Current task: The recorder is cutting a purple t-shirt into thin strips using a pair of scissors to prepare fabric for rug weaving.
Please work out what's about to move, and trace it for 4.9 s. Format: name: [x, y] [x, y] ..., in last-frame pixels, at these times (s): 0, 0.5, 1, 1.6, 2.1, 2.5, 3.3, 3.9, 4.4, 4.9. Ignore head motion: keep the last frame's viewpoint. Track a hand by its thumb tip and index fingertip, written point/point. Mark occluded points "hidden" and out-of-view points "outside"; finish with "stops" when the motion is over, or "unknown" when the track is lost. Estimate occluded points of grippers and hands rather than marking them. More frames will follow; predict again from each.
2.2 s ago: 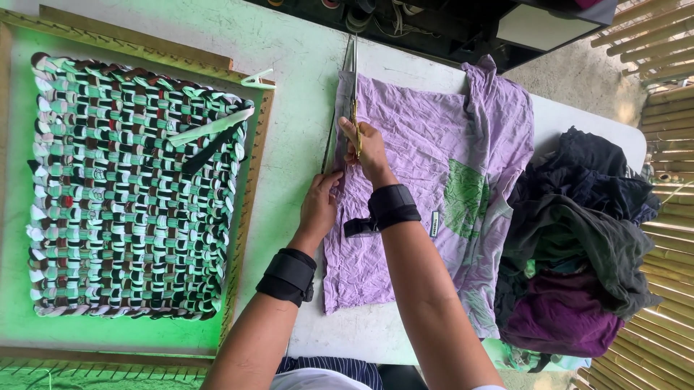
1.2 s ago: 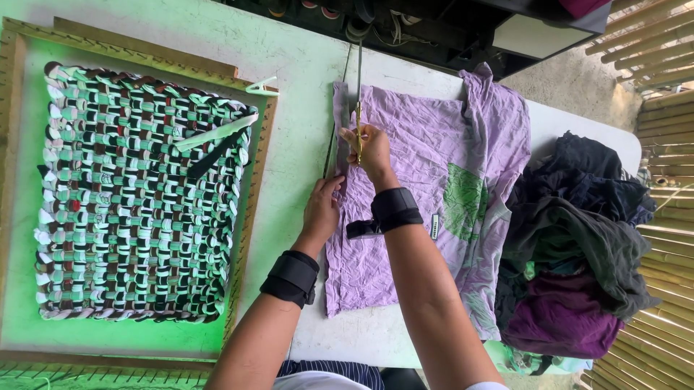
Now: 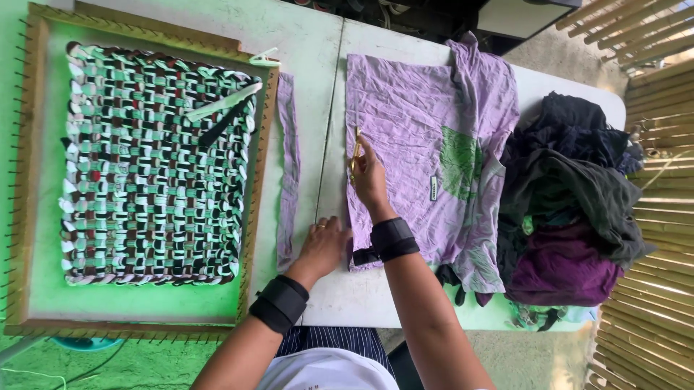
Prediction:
gold-handled scissors: [356, 141] [361, 126] [375, 161] [376, 220] [376, 223] [383, 237] [388, 250] [387, 259] [386, 344] [364, 318]
purple t-shirt with green print: [428, 165] [425, 166] [422, 167] [417, 173] [411, 175] [414, 178] [411, 188] [411, 204] stops
left hand: [337, 248]/[347, 236] [353, 254]/[341, 249] [348, 254]/[335, 248] [361, 235]/[368, 213] [335, 247]/[334, 203] [345, 250]/[341, 244] [348, 275]/[339, 272] [351, 287]/[355, 269] [353, 287]/[355, 261] [351, 285]/[349, 258]
right hand: [353, 161]/[361, 135] [360, 148]/[364, 124] [369, 181]/[374, 166] [368, 241]/[374, 222] [366, 244]/[376, 225] [372, 258]/[380, 240] [378, 272]/[391, 253] [377, 281]/[389, 259] [386, 377]/[381, 353] [365, 346]/[359, 323]

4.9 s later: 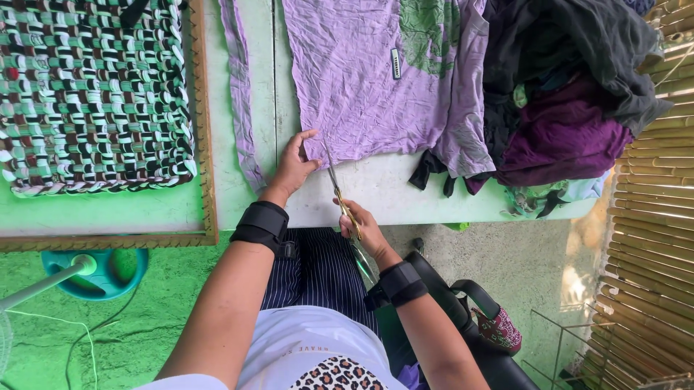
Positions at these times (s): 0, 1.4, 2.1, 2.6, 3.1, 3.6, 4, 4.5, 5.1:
gold-handled scissors: [337, 193] [334, 175] [334, 180] [329, 159] [326, 159] [323, 137] [321, 134] [317, 112] [318, 89]
purple t-shirt with green print: [384, 61] [383, 58] [383, 59] [382, 56] [379, 47] [381, 39] [380, 39] [380, 31] [382, 21]
left hand: [321, 163]/[317, 132] [319, 162]/[315, 124] [319, 163]/[311, 119] [317, 164]/[307, 118] [310, 125]/[309, 94] [310, 128]/[301, 87] [304, 111]/[304, 96] [301, 100]/[299, 74] [302, 91]/[294, 44]
right hand: [339, 218]/[333, 201] [332, 196]/[330, 199] [329, 204]/[330, 207] [324, 179]/[327, 186] [320, 180]/[323, 187] [314, 156]/[319, 164] [313, 153]/[319, 162] [308, 132]/[316, 143] [309, 107]/[316, 120]

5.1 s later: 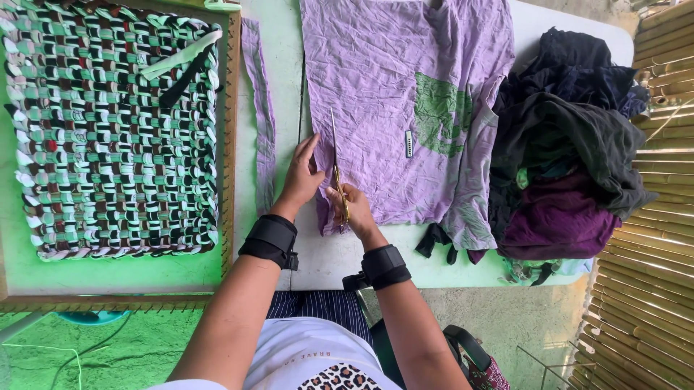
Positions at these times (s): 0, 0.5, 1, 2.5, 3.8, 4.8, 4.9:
gold-handled scissors: [336, 171] [338, 165] [336, 151] [336, 127] [336, 84] [333, 41] [332, 40]
purple t-shirt with green print: [400, 117] [402, 116] [403, 115] [403, 110] [406, 107] [413, 106] [412, 105]
left hand: [320, 170]/[317, 132] [324, 152]/[322, 131] [325, 135]/[321, 119] [322, 111]/[318, 77] stops
right hand: [327, 189]/[332, 198] [329, 181]/[333, 189] [327, 167]/[333, 178] [323, 144]/[331, 155] [323, 98]/[327, 112] [321, 54]/[331, 74] [320, 55]/[331, 72]

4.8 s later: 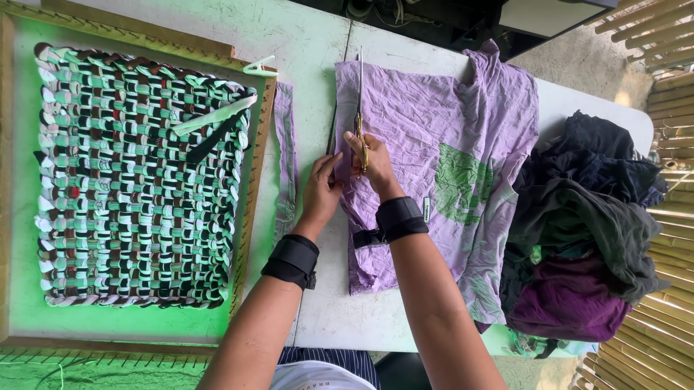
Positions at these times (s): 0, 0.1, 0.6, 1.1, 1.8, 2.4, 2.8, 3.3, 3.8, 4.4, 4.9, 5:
gold-handled scissors: [359, 117] [358, 115] [358, 101] [361, 89] [387, 119] [387, 182] [385, 189] stops
purple fabric strip: hidden hidden [345, 165] [345, 166] [345, 169] [324, 177] [322, 183] [321, 191] [328, 202] [337, 207] [328, 210] [324, 205]
left hand: [339, 185]/[341, 153] [340, 184]/[341, 153] [341, 184]/[341, 153] [342, 186]/[341, 154] [342, 185]/[342, 156] [329, 194]/[332, 179] [324, 200]/[331, 185] [319, 212]/[318, 197] [310, 208]/[301, 208] [324, 168]/[337, 178] [286, 146]/[295, 158] [276, 140]/[285, 151]
right hand: [348, 134]/[355, 150] [346, 134]/[355, 148] [348, 117]/[354, 133] [349, 100]/[357, 121] [367, 148]/[377, 147] [379, 214]/[387, 188] [357, 238]/[361, 229] [367, 262]/[366, 258] [389, 258]/[391, 261] [367, 297]/[367, 298] [381, 299]/[386, 302] [382, 303]/[387, 303]

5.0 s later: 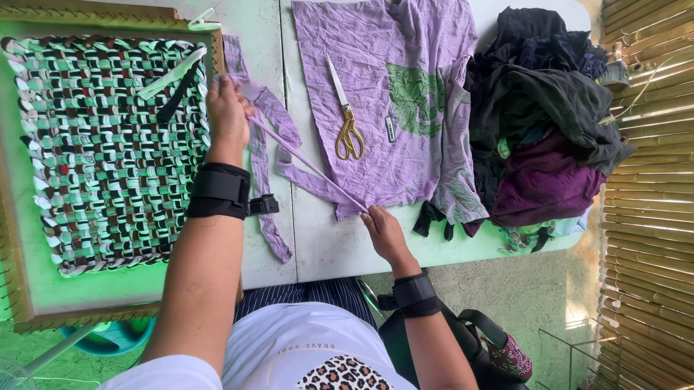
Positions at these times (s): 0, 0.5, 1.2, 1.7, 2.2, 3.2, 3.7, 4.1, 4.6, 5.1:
gold-handled scissors: [347, 109] [347, 109] [347, 109] [347, 109] [348, 108] [375, 193] [387, 217] [371, 240] [374, 253] [383, 279]
purple t-shirt with green print: [386, 106] [386, 106] [386, 106] [386, 106] [386, 106] [386, 106] [386, 106] [387, 135] [388, 140] [384, 141]
purple fabric strip: [300, 157] [278, 140] [272, 156] [265, 165] [255, 138] stops
left hand: [224, 75]/[236, 85] [197, 55]/[191, 43] [251, 53]/[215, 37] [267, 110]/[242, 61] [338, 157]/[332, 115] [348, 197]/[345, 178] [346, 232]/[342, 185] [345, 231]/[330, 224] [343, 230]/[347, 216] [347, 235]/[344, 217]
right hand: [363, 216]/[369, 217] [368, 218]/[372, 211] [292, 257]/[289, 248] [268, 259]/[249, 237] [350, 147]/[352, 141] [370, 216]/[375, 197] [384, 241]/[388, 221] [369, 265]/[373, 243] [370, 276]/[376, 254] [382, 304]/[377, 293]

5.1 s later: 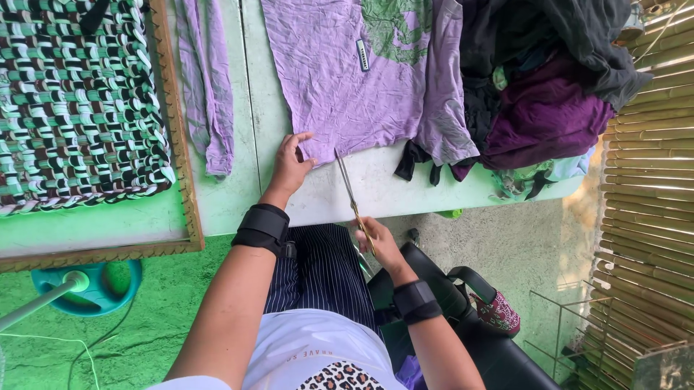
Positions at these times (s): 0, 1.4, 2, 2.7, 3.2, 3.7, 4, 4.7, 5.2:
gold-handled scissors: [354, 206] [327, 179] [326, 174] [324, 170] [326, 176] [326, 170] stops
left hand: [316, 160]/[311, 137] [313, 159]/[306, 127] [309, 157]/[304, 127] [308, 156]/[303, 127] [309, 158]/[303, 127] [311, 159]/[305, 126] [311, 158]/[298, 119] [286, 78]/[278, 46] [281, 62]/[264, 46]
right hand: [353, 233]/[350, 225] [327, 203]/[330, 207] [325, 198]/[328, 203] [324, 194]/[327, 198] [324, 201]/[330, 206] [325, 194]/[330, 199] [323, 200]/[331, 204] [319, 204]/[329, 206] [317, 201]/[327, 202]

